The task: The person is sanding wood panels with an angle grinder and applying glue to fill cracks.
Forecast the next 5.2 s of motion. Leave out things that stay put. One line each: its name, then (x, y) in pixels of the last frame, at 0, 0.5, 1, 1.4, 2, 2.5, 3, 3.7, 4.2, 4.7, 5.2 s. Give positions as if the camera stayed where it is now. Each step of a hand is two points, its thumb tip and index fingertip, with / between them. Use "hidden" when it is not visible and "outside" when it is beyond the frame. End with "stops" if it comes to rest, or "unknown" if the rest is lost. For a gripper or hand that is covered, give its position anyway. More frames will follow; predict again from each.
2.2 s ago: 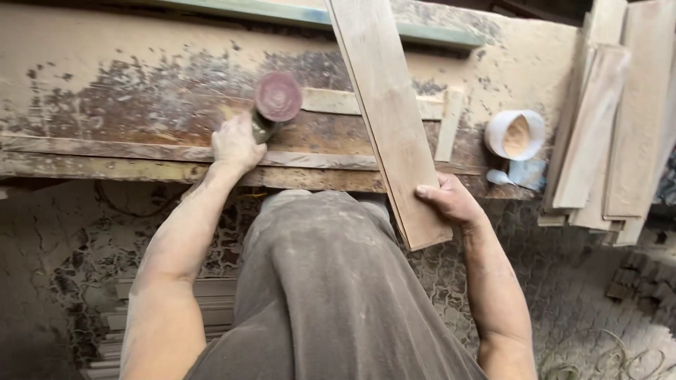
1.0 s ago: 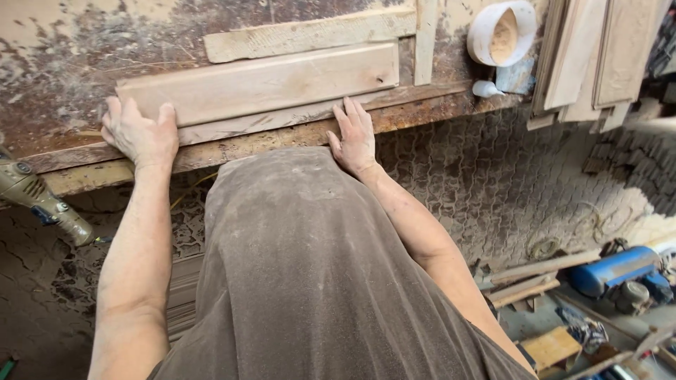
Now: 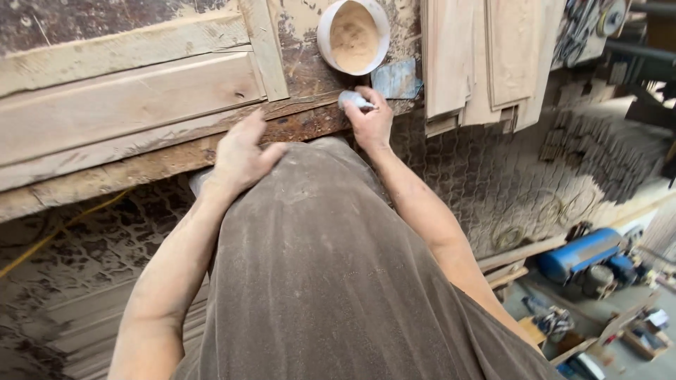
small white glue bottle: (353, 101) (333, 134) (312, 146) (295, 155) (271, 169) (208, 148) (218, 160) (215, 151) stops
left hand: (280, 144)/(261, 121) (335, 139)/(324, 139) (360, 172)/(345, 177) (337, 177)/(330, 180) (282, 177)/(274, 165) (220, 149)/(217, 153) (230, 161)/(223, 160) (226, 152)/(220, 152) (224, 153)/(217, 151) (225, 151)/(220, 149) (222, 148)/(217, 147)
right hand: (347, 101)/(359, 89) (354, 144)/(357, 106) (376, 163)/(382, 154) (415, 174)/(439, 163) (360, 31)/(369, 31) (358, 20)/(369, 26) (243, 94)/(245, 88) (262, 139)/(237, 102) (253, 156)/(224, 116) (266, 153)/(240, 110) (261, 145)/(244, 98)

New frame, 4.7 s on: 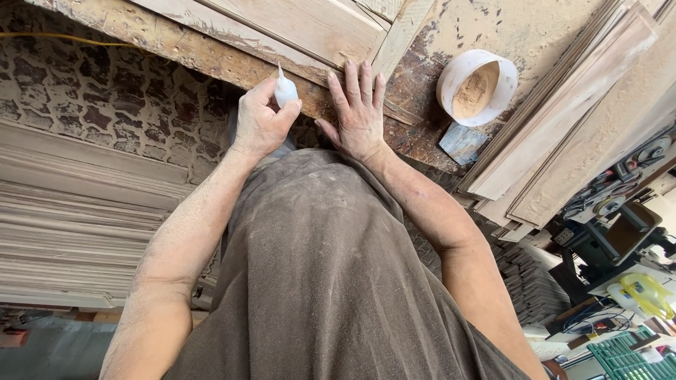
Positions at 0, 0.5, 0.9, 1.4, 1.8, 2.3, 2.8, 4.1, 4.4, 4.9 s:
small white glue bottle: (285, 92) (284, 87) (255, 15) outside (284, 47) (333, 98) (339, 96) (338, 98) (339, 94) (338, 91)
left hand: (297, 100)/(290, 93) (296, 95)/(289, 89) (261, 20)/(253, 28) (261, 9)/(260, 16) (292, 54)/(283, 58) (341, 103)/(330, 108) (347, 97)/(339, 105) stops
right hand: (317, 124)/(331, 72) (322, 114)/(347, 65) (315, 102)/(351, 55) (309, 108)/(320, 48) (324, 115)/(335, 62) (357, 135)/(394, 94) (368, 137)/(405, 100) (370, 137)/(406, 99) (405, 131)/(420, 117) (463, 99)/(473, 92)

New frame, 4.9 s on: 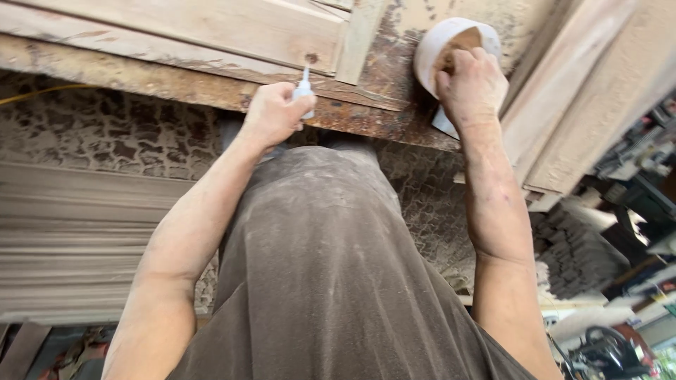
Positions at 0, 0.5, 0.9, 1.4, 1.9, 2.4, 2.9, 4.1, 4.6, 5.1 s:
small white glue bottle: (304, 97) (276, 87) (260, 87) (254, 71) (265, 69) outside (252, 64) hidden hidden hidden
blue-grey metal scraper: (445, 123) (445, 123) (445, 123) (445, 123) (431, 122) (439, 121) (376, 168) (319, 39) (328, 45) (375, 108)
left hand: (313, 98)/(308, 108) (286, 92)/(280, 101) (269, 94)/(267, 99) (266, 74)/(265, 82) (275, 74)/(271, 83) outside (264, 68)/(257, 72) unknown
right hand: (445, 76)/(455, 67) (447, 56)/(453, 59) (312, 63)/(318, 60) (402, 125)/(418, 109) (406, 133)/(436, 108) (413, 132)/(454, 95) (380, 168)/(375, 145) (305, 57)/(327, 41) (314, 56)/(345, 49) (366, 104)/(390, 96)

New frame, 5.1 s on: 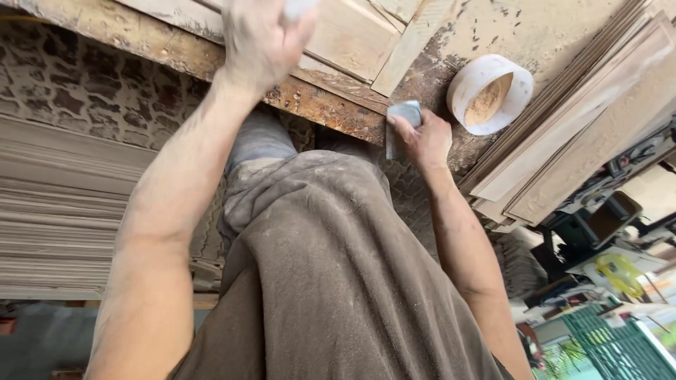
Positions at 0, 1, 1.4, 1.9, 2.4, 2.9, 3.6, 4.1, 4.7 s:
small white glue bottle: hidden (339, 97) (341, 94) (339, 96) (343, 96) (339, 91) (300, 64) (303, 45) (318, 20)
blue-grey metal scraper: (402, 125) (418, 137) (419, 136) (420, 137) (438, 142) (450, 145) (450, 145) (450, 145) (412, 144)
right hand: (395, 119)/(416, 114) (404, 125)/(421, 132) (405, 125)/(423, 135) (405, 125)/(423, 135) (429, 128)/(442, 126) (482, 104)/(487, 103) (369, 75)/(375, 77) (407, 123)/(427, 115) (410, 139)/(422, 129)

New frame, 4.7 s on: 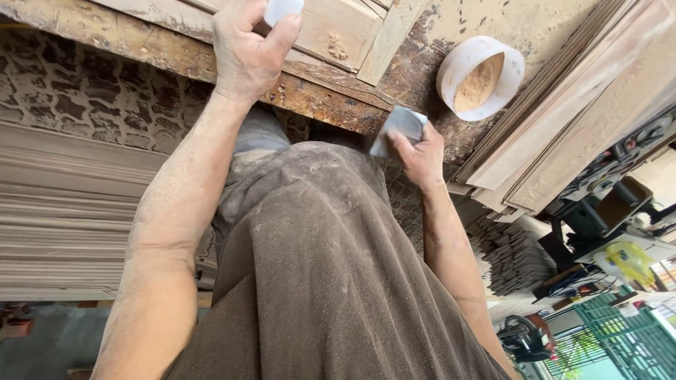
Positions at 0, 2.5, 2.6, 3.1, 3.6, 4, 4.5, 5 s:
light wood panel with a knot: (312, 26) (312, 26) (312, 26) (312, 26) (312, 26) (312, 26) (312, 26) outside
small white glue bottle: (283, 11) hidden outside (313, 88) (336, 105) (410, 129) (456, 131) (449, 127)
blue-grey metal scraper: (397, 132) (375, 90) (386, 103) (447, 128) (463, 136) stops
right hand: (396, 127)/(407, 115) (369, 98)/(386, 100) (377, 112)/(391, 114) (453, 127)/(451, 137) (438, 151)/(472, 146) (399, 129)/(413, 114) (437, 130)/(478, 127) (287, 143)/(322, 131)

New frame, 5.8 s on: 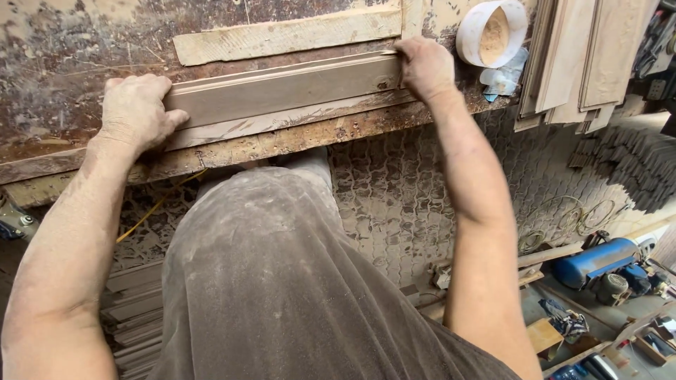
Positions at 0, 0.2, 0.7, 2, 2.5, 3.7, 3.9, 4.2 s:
angle grinder with sanding disc: (11, 220) (11, 220) (11, 220) (396, 186) (511, 216) (152, 169) (202, 169) (136, 173)
light wood panel with a knot: (280, 91) (284, 90) (264, 92) stops
thin wood splinter: (389, 52) (407, 40) (382, 179) hidden hidden hidden hidden hidden
left hand: (189, 122)/(164, 104) (190, 121)/(165, 99) (138, 119)/(103, 114) (358, 207)/(358, 176) (198, 260)/(197, 264) (208, 216)/(219, 211) (250, 208)/(246, 210) (195, 218)/(208, 217)
right hand: (407, 49)/(397, 42) (418, 42)/(414, 44) (391, 180)/(391, 166) (393, 199)/(349, 166) (609, 126)/(561, 80) (171, 187)/(174, 164) (226, 178)/(223, 166) (154, 193)/(158, 169)

